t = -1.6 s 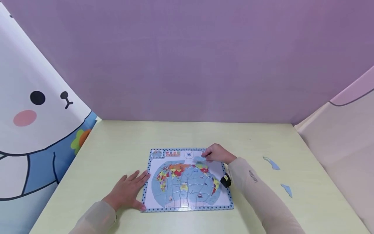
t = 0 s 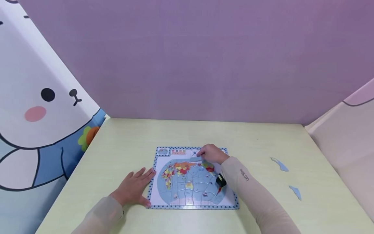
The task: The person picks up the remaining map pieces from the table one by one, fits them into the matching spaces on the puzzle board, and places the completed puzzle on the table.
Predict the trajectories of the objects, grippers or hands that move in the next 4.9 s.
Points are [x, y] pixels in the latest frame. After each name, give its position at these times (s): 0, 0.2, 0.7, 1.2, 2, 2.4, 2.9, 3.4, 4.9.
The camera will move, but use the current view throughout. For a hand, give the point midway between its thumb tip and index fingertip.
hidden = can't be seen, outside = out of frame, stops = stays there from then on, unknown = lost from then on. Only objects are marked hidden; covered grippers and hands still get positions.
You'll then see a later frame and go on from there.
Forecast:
right hand: [197, 158] [198, 158] [197, 159] [197, 160] [197, 160] [197, 160] [197, 160] [195, 161] [188, 162]

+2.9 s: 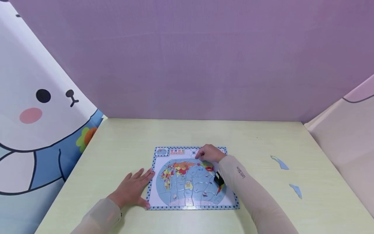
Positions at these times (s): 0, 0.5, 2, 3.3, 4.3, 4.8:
right hand: [196, 160] [194, 161] [187, 162] [190, 157] [252, 157] [277, 157]

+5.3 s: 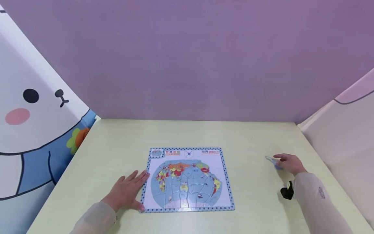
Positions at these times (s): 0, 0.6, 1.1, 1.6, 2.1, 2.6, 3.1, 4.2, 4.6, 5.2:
long blue puzzle piece with yellow-green tip: [275, 162] [273, 161] [272, 162] [271, 164] [268, 168] [264, 172] [247, 174] [218, 163] [216, 164] [213, 164]
right hand: [275, 161] [273, 163] [273, 165] [271, 167] [268, 170] [263, 172] [248, 173] [224, 166] [221, 167] [218, 165]

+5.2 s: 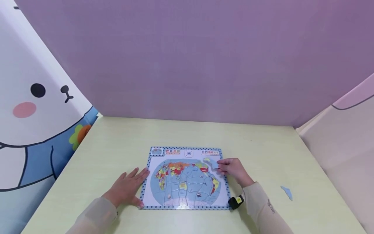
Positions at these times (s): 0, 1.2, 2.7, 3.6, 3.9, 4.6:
right hand: [217, 165] [213, 167] [213, 170] [210, 169] [215, 169] [234, 171]

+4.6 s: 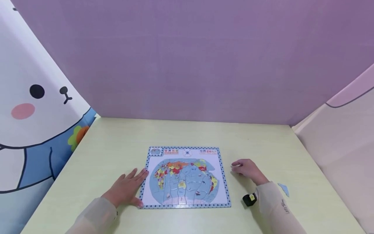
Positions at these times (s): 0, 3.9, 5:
triangular blue puzzle piece: [285, 189] [281, 190] [255, 181]
right hand: [231, 169] [282, 189] [256, 181]

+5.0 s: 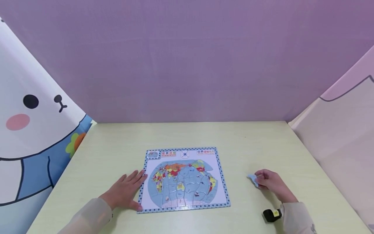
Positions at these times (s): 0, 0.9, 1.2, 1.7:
triangular blue puzzle piece: [253, 179] [239, 175] [230, 173] hidden
right hand: [255, 179] [239, 175] [230, 173] unknown

